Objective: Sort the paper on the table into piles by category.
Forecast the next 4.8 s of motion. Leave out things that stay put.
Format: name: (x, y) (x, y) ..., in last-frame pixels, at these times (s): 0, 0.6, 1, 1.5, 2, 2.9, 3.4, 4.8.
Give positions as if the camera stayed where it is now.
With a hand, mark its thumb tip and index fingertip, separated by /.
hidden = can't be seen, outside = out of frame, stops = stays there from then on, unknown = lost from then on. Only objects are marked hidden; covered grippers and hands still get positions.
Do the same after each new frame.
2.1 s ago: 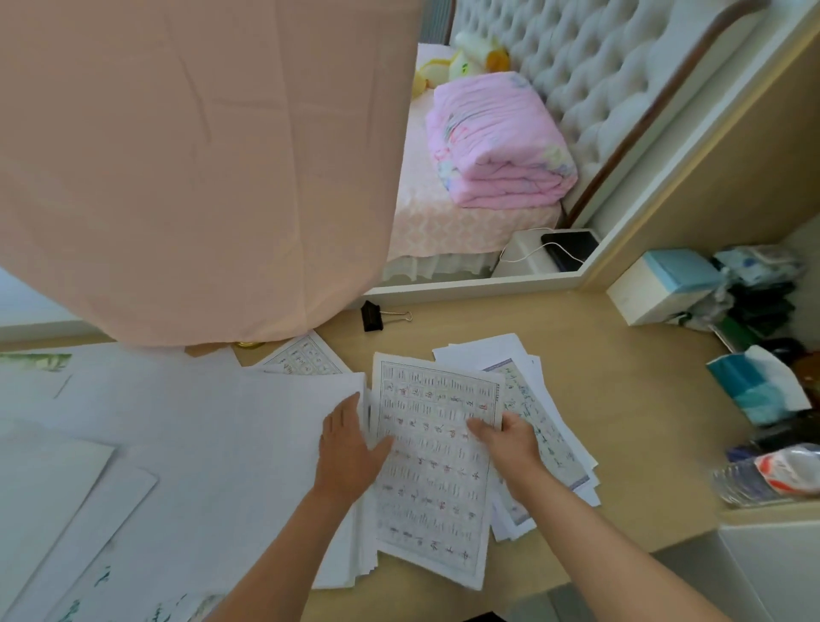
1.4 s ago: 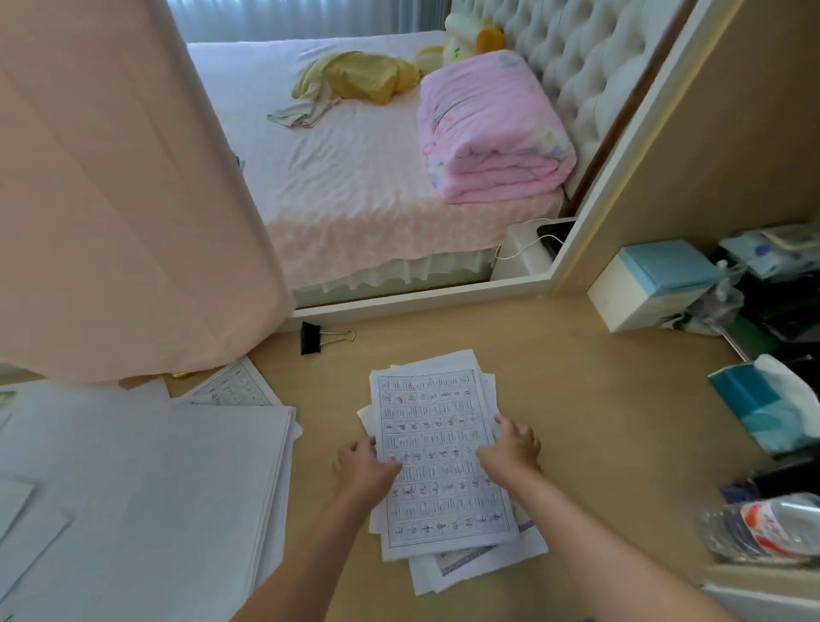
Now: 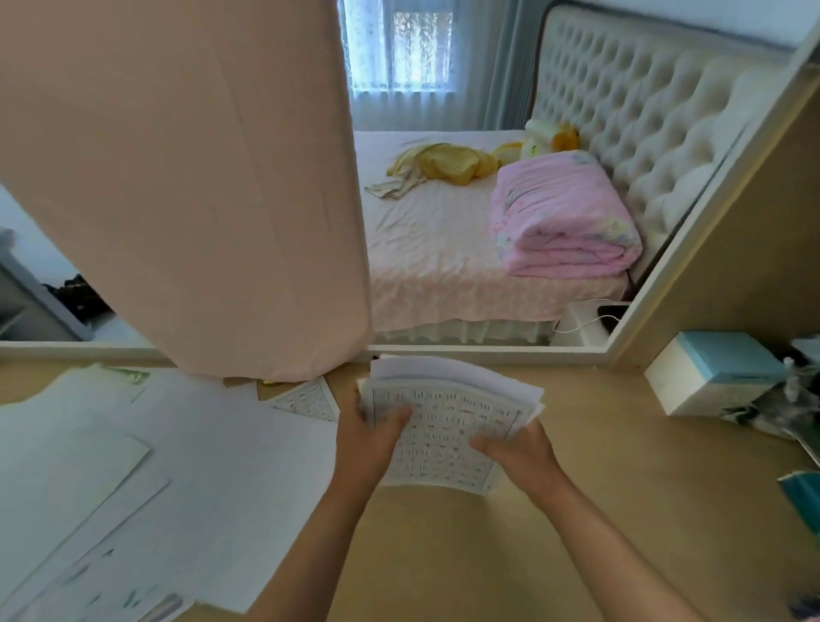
stack of printed calligraphy worksheets: (445, 430) (410, 448) (410, 446) (429, 440) (428, 423) (431, 462) (417, 447) (260, 496)
left hand: (412, 406)/(388, 382) (366, 370)/(364, 370) (370, 376)/(363, 369) (390, 422)/(385, 406) (406, 397)/(414, 392) (352, 425)/(350, 423) (369, 415)/(378, 407) (236, 504)/(225, 480)
right hand: (472, 441)/(476, 411) (462, 433)/(469, 406) (465, 432)/(467, 411) (473, 449)/(468, 428) (467, 398)/(466, 396) (500, 445)/(493, 434) (452, 397)/(451, 395) (303, 502)/(317, 504)

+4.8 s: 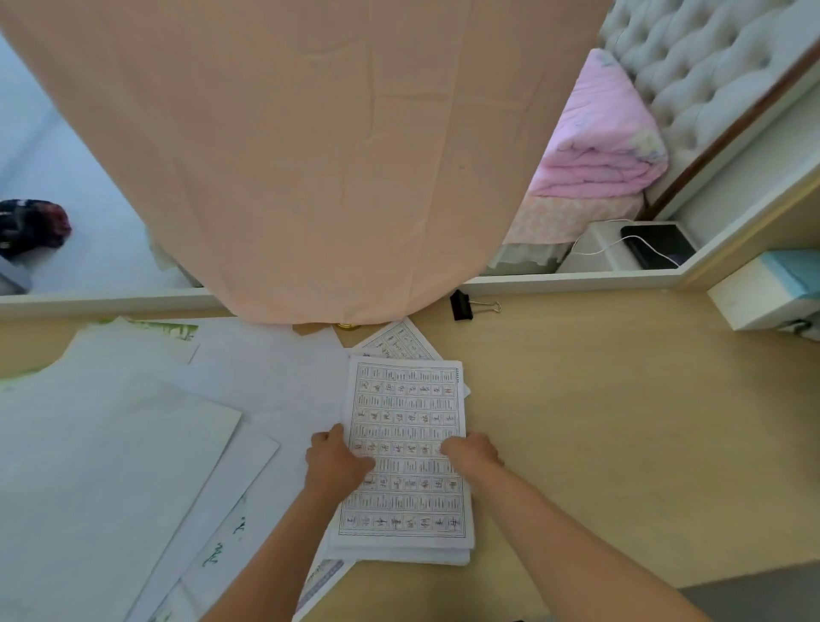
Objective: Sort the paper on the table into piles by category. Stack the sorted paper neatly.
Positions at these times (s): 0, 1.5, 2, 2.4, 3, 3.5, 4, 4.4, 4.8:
stack of printed calligraphy worksheets: (406, 449) (406, 444) (511, 346) (543, 369) (594, 438) (589, 422) stops
bunch of blank cream and white sheets: (128, 494) (128, 494) (128, 494) (128, 494) (128, 494) (128, 494) (128, 494) (150, 486) (170, 500)
left hand: (375, 459)/(345, 436) (372, 467)/(338, 427) (478, 363)/(469, 332) (528, 386)/(522, 363) (620, 444)/(583, 426) (524, 431)/(507, 413) (265, 490)/(250, 453) (127, 497)/(72, 463) (93, 526)/(82, 513)
right hand: (445, 449)/(447, 447) (436, 438)/(435, 404) (560, 377)/(571, 342) (620, 393)/(626, 367) (657, 427)/(651, 407) (551, 429)/(533, 418) (390, 465)/(389, 445) (275, 473)/(274, 422) (289, 465)/(312, 424)

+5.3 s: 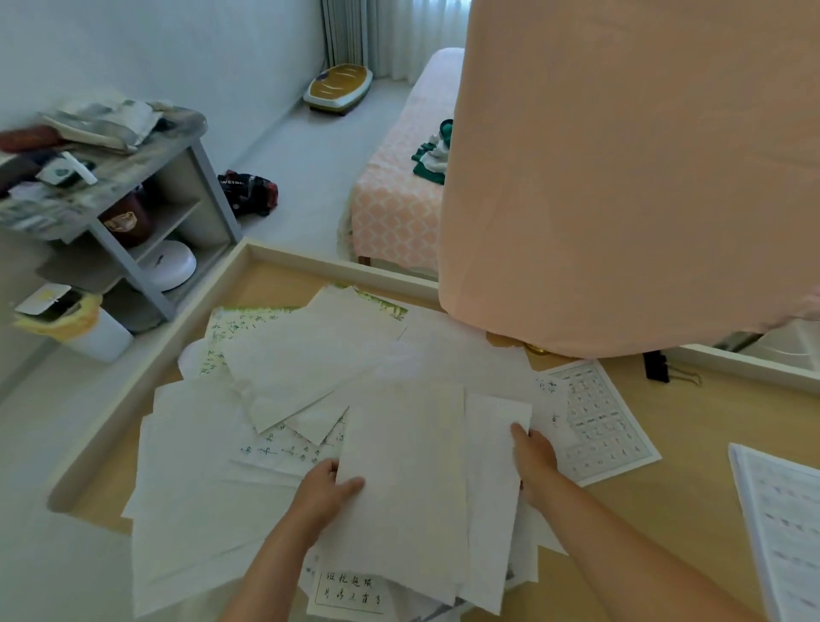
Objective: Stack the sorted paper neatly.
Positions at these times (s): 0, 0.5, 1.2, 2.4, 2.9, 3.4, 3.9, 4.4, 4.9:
bunch of blank cream and white sheets: (407, 485) (494, 463) (504, 447) (411, 453) (416, 455) (439, 455) (482, 444) (429, 443) (428, 384)
left hand: (361, 481)/(352, 471) (411, 413)/(409, 410) (429, 363)/(421, 359) (362, 422)/(368, 412) (373, 417)/(373, 407) (412, 393)/(415, 387) (484, 379)/(492, 355) (410, 384)/(406, 380) (382, 349)/(383, 330)
right hand: (509, 428)/(505, 435) (545, 440)/(549, 438) (562, 429)/(567, 424) (529, 408)/(568, 406) (505, 392)/(539, 390) (569, 385)/(556, 375) (597, 380)/(596, 365) (519, 429)/(529, 416) (481, 391)/(487, 375)

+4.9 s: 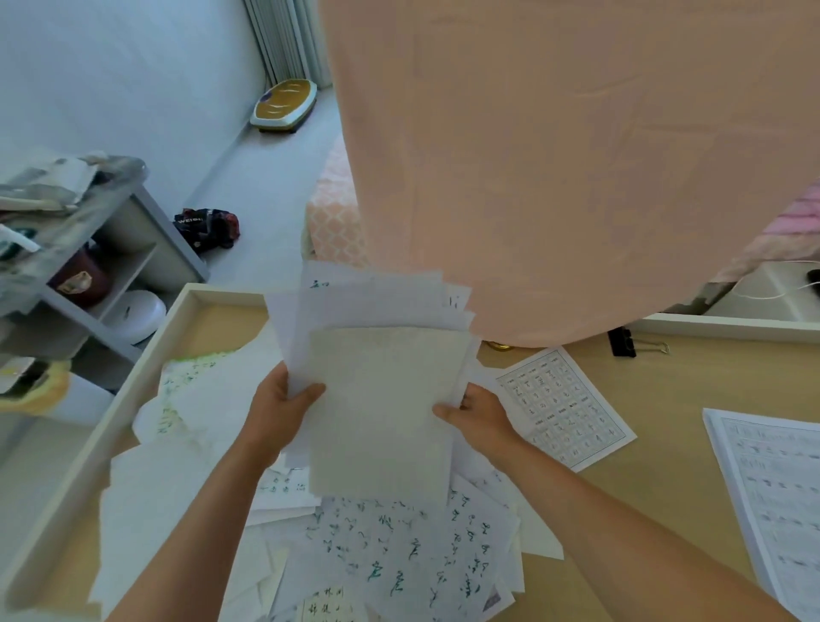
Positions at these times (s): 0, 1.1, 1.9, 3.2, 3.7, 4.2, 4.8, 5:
bunch of blank cream and white sheets: (382, 408) (459, 518) (446, 564) (559, 468) (554, 462) (519, 478) (507, 482) (555, 475)
left hand: (321, 385)/(317, 365) (334, 536)/(298, 498) (344, 576)/(299, 535) (455, 422)/(432, 374) (457, 395)/(436, 368) (460, 445)/(454, 442) (461, 481)/(455, 450) (487, 443)/(488, 426)
right hand: (434, 406)/(440, 388) (479, 462)/(478, 446) (438, 501)/(437, 486) (594, 447)/(596, 431) (591, 437)/(592, 426) (572, 456)/(566, 438) (543, 456)/(543, 432) (591, 452)/(595, 430)

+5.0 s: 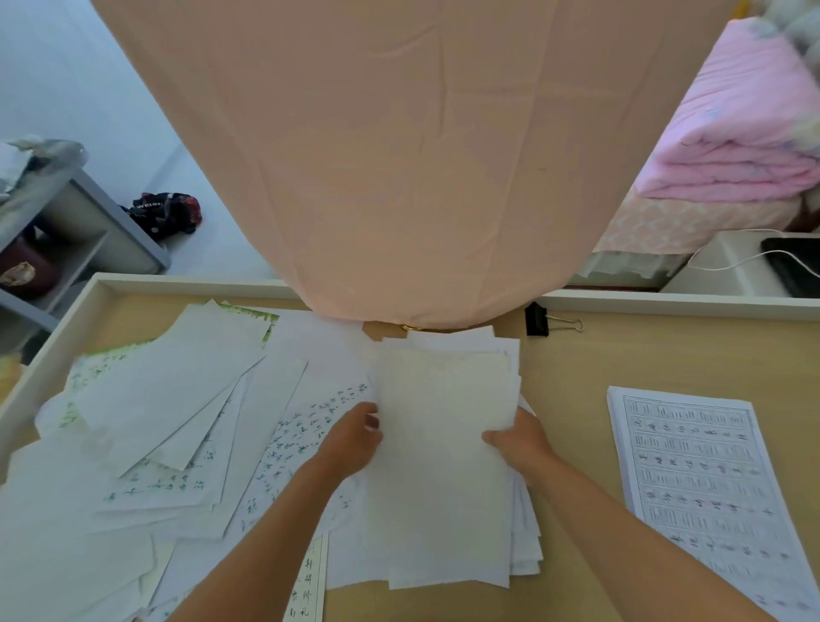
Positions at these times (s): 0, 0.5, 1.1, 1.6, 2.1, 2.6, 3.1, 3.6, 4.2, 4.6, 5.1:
bunch of blank cream and white sheets: (445, 459) (489, 455) (497, 457) (508, 441) (487, 476) (504, 405) (522, 431) (513, 439) (505, 413) (495, 416) (496, 421)
left hand: (376, 429)/(382, 412) (426, 400)/(413, 348) (450, 409)/(426, 366) (458, 384)/(463, 383) (453, 459)/(460, 441) (459, 424)/(459, 406) (495, 443)/(446, 376) (454, 386)/(455, 370) (481, 428)/(462, 391) (460, 411)/(464, 411) (375, 423)/(368, 423)
right hand: (482, 436)/(494, 413) (540, 437)/(541, 421) (560, 446)/(553, 429) (577, 436)/(576, 422) (560, 473)/(563, 459) (570, 444)/(577, 430) (557, 475)/(606, 415) (579, 472)/(581, 443) (582, 453)/(575, 419) (592, 396)/(626, 328) (596, 437)/(601, 416)

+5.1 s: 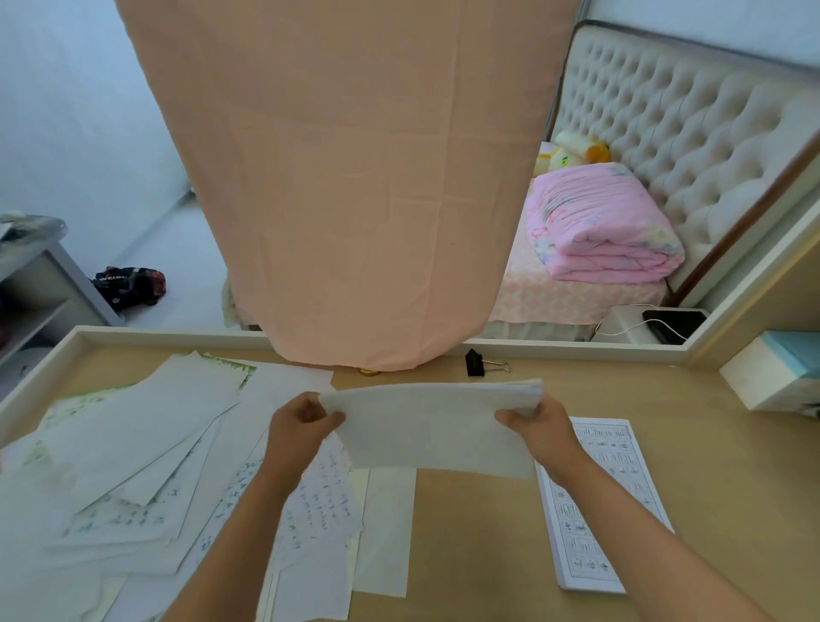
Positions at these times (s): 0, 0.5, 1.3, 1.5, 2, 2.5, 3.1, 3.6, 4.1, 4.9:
bunch of blank cream and white sheets: (433, 427) (426, 474) (515, 473) (564, 495) (580, 504) (584, 481) stops
bunch of sheets with green handwriting: (256, 507) (256, 507) (256, 507) (256, 507) (256, 507) (256, 507) (256, 507) (259, 507) (228, 476) (189, 458)
left hand: (338, 417)/(333, 415) (348, 433)/(359, 419) (489, 440)/(490, 423) (553, 465)/(536, 449) (603, 498)/(582, 469) (543, 459)/(518, 434) (243, 497)/(231, 468) (172, 530)/(157, 500) (168, 479)/(132, 451) (229, 490)/(239, 474)
right hand: (497, 418)/(498, 401) (496, 479)/(496, 458) (584, 483)/(578, 458) (648, 495)/(637, 467) (650, 501)/(659, 470) (578, 464)/(567, 447) (331, 487)/(335, 473) (305, 480)/(304, 466) (274, 401)/(279, 414) (243, 428)/(268, 442)

